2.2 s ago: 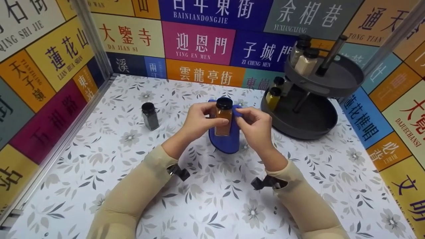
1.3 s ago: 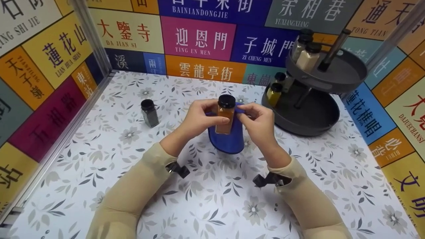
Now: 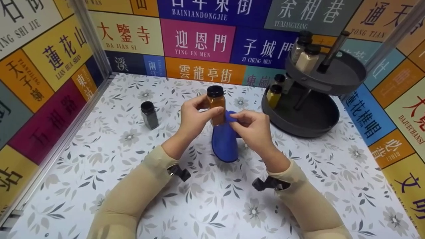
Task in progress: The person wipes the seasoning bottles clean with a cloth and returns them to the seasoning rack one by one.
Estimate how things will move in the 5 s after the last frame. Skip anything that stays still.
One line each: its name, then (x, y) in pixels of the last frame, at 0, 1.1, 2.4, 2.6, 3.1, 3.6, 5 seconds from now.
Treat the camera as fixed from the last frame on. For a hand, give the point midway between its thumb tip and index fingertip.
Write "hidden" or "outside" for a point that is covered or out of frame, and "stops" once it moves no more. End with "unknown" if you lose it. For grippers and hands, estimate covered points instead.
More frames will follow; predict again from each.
orange-brown spice bottle with black cap: (216, 106) (229, 120) (220, 110) (226, 117) (226, 119) (216, 107) (215, 106)
left hand: (225, 100) (238, 113) (229, 103) (235, 110) (235, 113) (224, 100) (223, 101)
right hand: (234, 115) (244, 106) (236, 114) (242, 110) (242, 109) (231, 117) (236, 114)

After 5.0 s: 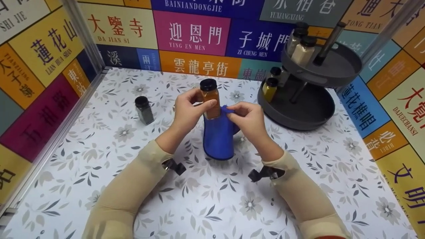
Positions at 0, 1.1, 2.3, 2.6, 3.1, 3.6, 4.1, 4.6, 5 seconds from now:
orange-brown spice bottle with black cap: (211, 100) (207, 120) (224, 113) (223, 111) (223, 111) (222, 109) (215, 102) (214, 100) (227, 112)
blue cloth: (219, 135) (244, 114) (232, 128) (229, 128) (228, 128) (226, 129) (221, 128) (221, 132) (236, 127)
left hand: (218, 95) (211, 113) (230, 105) (229, 104) (231, 103) (229, 100) (221, 92) (220, 91) (232, 102)
right hand: (232, 108) (262, 89) (240, 98) (239, 100) (238, 101) (237, 101) (232, 106) (232, 107) (242, 98)

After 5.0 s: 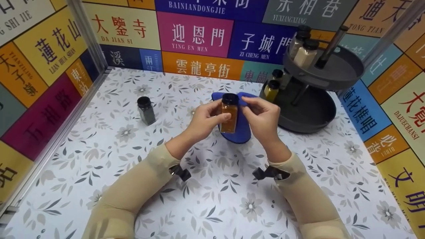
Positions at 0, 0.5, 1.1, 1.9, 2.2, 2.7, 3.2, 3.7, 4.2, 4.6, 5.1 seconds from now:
orange-brown spice bottle with black cap: (229, 114) (219, 104) (224, 108) (225, 111) (223, 108) (224, 111) (214, 100) (224, 111) (223, 112) (216, 103) (214, 98)
blue cloth: (238, 128) (226, 132) (234, 131) (231, 129) (232, 126) (230, 130) (219, 132) (227, 134) (228, 131) (220, 132) (216, 136)
left hand: (234, 103) (225, 94) (229, 100) (232, 102) (230, 101) (231, 102) (220, 92) (230, 103) (230, 105) (221, 95) (219, 89)
right hand: (244, 99) (235, 107) (240, 102) (239, 102) (239, 103) (241, 104) (231, 111) (238, 104) (239, 104) (232, 111) (230, 110)

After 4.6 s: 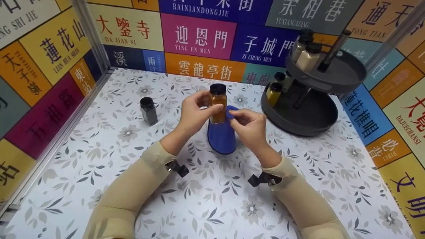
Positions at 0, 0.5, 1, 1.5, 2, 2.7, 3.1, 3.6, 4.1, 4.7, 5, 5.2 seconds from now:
orange-brown spice bottle with black cap: (218, 104) (216, 100) (229, 114) (228, 117) (224, 112) (228, 117) (227, 115) (219, 105) (225, 112) (226, 112) (229, 117) (227, 112)
blue cloth: (222, 134) (218, 138) (229, 140) (237, 129) (229, 130) (233, 133) (230, 133) (221, 132) (225, 138) (231, 131) (232, 134) (226, 133)
left hand: (224, 97) (222, 91) (234, 104) (236, 108) (230, 105) (236, 109) (235, 107) (225, 97) (232, 104) (234, 107) (236, 109) (233, 105)
right hand: (234, 113) (232, 112) (240, 106) (248, 100) (240, 105) (243, 103) (243, 104) (234, 111) (240, 106) (243, 105) (244, 104) (241, 106)

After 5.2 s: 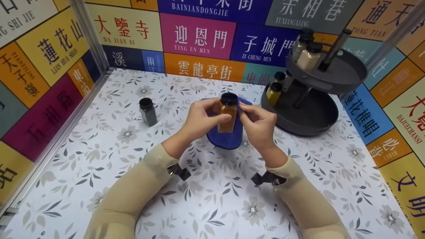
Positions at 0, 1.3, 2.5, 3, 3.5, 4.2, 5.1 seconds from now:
orange-brown spice bottle with black cap: (228, 113) (219, 104) (224, 108) (214, 100) (213, 117) (214, 124) (226, 119)
blue cloth: (226, 134) (222, 137) (230, 134) (221, 138) (248, 124) (249, 122) (236, 133)
left hand: (234, 106) (225, 95) (231, 101) (220, 91) (216, 113) (216, 119) (233, 114)
right hand: (242, 106) (236, 110) (240, 107) (233, 113) (261, 95) (266, 93) (244, 103)

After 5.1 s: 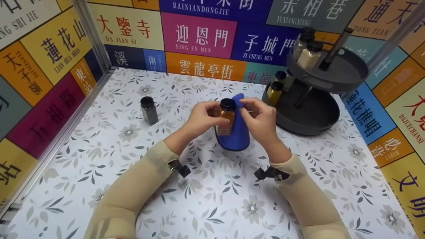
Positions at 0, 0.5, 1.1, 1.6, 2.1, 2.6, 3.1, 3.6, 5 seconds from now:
orange-brown spice bottle with black cap: (226, 118) (226, 116) (226, 117) (220, 108) (223, 111) (222, 110) (214, 101) (223, 110) (219, 102)
blue cloth: (236, 131) (232, 134) (233, 134) (222, 133) (229, 136) (227, 133) (220, 134) (228, 137) (222, 135)
left hand: (233, 113) (233, 110) (233, 111) (227, 101) (231, 104) (230, 103) (220, 92) (229, 102) (224, 94)
right hand: (244, 102) (242, 105) (241, 105) (235, 110) (239, 107) (237, 107) (231, 114) (236, 109) (237, 108)

